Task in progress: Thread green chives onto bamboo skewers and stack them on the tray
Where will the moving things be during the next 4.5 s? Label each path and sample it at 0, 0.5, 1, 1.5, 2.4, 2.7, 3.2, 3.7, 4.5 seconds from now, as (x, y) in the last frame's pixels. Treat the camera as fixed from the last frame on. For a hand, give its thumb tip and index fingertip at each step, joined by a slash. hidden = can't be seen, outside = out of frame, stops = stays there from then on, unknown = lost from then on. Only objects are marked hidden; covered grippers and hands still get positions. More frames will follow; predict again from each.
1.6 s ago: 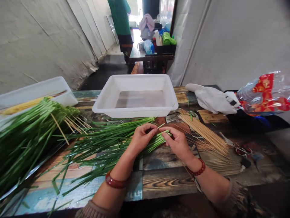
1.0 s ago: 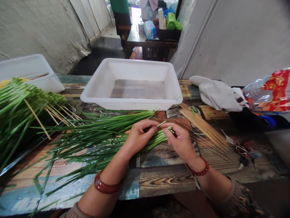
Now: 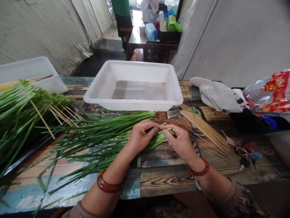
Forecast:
bamboo skewer: (186, 166) (186, 165) (185, 165) (182, 165) (182, 166) (181, 163) (183, 164) (184, 165) (184, 166)
bunch of green chives: (154, 142) (156, 140) (157, 140) (146, 143) (145, 142) (144, 142) (148, 141) (152, 142) (151, 141)
single green chive: hidden hidden hidden hidden (148, 119) (149, 118) (155, 122) (160, 124) (160, 125)
left hand: (158, 128)/(161, 130) (158, 127)/(160, 130) (159, 129)/(159, 132) (146, 120)/(150, 119) (143, 120)/(143, 122) (143, 121)/(147, 120) (149, 124)/(154, 124) (158, 128)/(161, 125) (158, 126)/(160, 128)
right hand: (164, 131)/(160, 129) (164, 131)/(160, 129) (164, 131)/(163, 124) (163, 129)/(163, 126) (162, 130)/(159, 127) (162, 130)/(159, 126) (164, 128)/(162, 122) (164, 129)/(160, 125) (163, 130)/(159, 128)

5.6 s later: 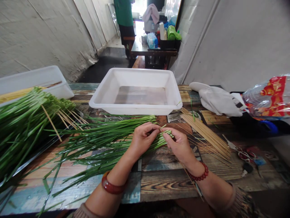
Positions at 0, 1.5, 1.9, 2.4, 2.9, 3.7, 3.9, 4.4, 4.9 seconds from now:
bunch of green chives: (154, 144) (154, 144) (152, 145) (152, 146) (150, 147) (145, 145) (144, 145) (147, 145) (151, 145)
single green chive: hidden hidden hidden hidden hidden hidden hidden (153, 125) (158, 129)
left hand: (159, 130)/(162, 131) (158, 130)/(159, 131) (158, 131)/(159, 134) (159, 132)/(159, 135) (160, 136)/(160, 139) (146, 126)/(149, 126) (145, 126)/(146, 125) (148, 128)/(150, 127) (155, 130)/(158, 132)

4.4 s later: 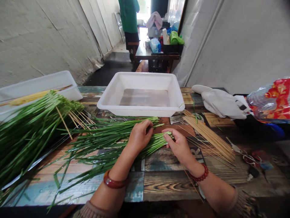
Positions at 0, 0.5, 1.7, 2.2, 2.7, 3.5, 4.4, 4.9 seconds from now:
bamboo skewer: (184, 170) (184, 171) (184, 169) (184, 169) (188, 170) (162, 137) (163, 140) (163, 142)
bunch of green chives: (150, 145) (154, 145) (156, 144) (157, 144) (152, 139) (143, 146) (145, 154) (146, 153)
single green chive: (156, 126) (161, 130) (162, 130) (164, 133) hidden hidden hidden hidden
left hand: (151, 129)/(153, 128) (158, 131)/(161, 132) (159, 132)/(161, 135) (160, 133)/(163, 137) (156, 130)/(157, 132) (163, 135)/(158, 138) (166, 134)/(155, 139) (167, 142)/(160, 143)
right hand: (164, 134)/(162, 133) (165, 135)/(162, 133) (165, 135)/(162, 134) (165, 135)/(164, 131) (169, 131)/(164, 133) (163, 136)/(160, 143) (163, 139)/(161, 146) (163, 140)/(162, 148)

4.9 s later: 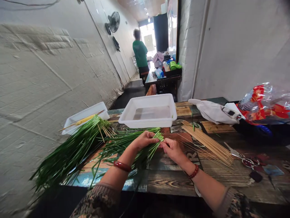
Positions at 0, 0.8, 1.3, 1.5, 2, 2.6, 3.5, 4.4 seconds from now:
bamboo skewer: (162, 144) (164, 146) (175, 175) (175, 173) (174, 169) (173, 163) (172, 161) (174, 163)
bunch of green chives: (149, 151) (148, 152) (151, 157) (149, 155) (151, 153) (154, 152) stops
left hand: (161, 141)/(159, 144) (157, 138)/(155, 143) (158, 141)/(159, 143) (151, 132)/(153, 132) (153, 131)/(154, 133) (160, 135)/(162, 136) (158, 136)/(161, 136) (158, 136)/(160, 137)
right hand: (161, 142)/(161, 149) (160, 143)/(163, 149) (161, 142)/(163, 143) (161, 141)/(163, 143) (162, 138)/(162, 140) (163, 139)/(161, 137) (163, 139)/(161, 137) (163, 139)/(163, 132)

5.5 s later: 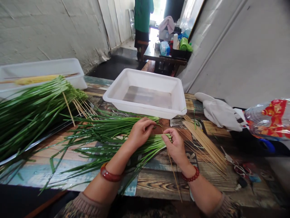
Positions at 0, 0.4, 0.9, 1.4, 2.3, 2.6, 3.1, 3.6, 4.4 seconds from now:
single green chive: hidden hidden (158, 126) (161, 129) (161, 130) (161, 130) (162, 131) (162, 131) hidden
left hand: (153, 126)/(157, 126) (148, 124)/(150, 125) (153, 127)/(155, 128) (159, 130)/(161, 131) (158, 131)/(160, 133) (158, 132)/(160, 134) (159, 133)/(161, 134) (159, 133)/(162, 135) (149, 126)/(150, 126)
right hand: (163, 135)/(164, 134) (163, 135)/(164, 133) (163, 135)/(162, 131) (163, 136)/(161, 132) (163, 136)/(161, 133) (163, 136)/(161, 133) (163, 136)/(164, 128) (164, 136)/(163, 128) (163, 136)/(162, 133)

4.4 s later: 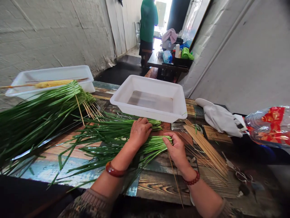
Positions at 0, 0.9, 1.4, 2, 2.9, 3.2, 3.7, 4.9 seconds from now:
left hand: (151, 128)/(152, 128) (159, 131)/(161, 132) (159, 132)/(161, 134) (161, 132)/(162, 134) (160, 133)/(162, 135) (161, 133)/(162, 136) (157, 132)/(161, 134) (158, 130)/(160, 131)

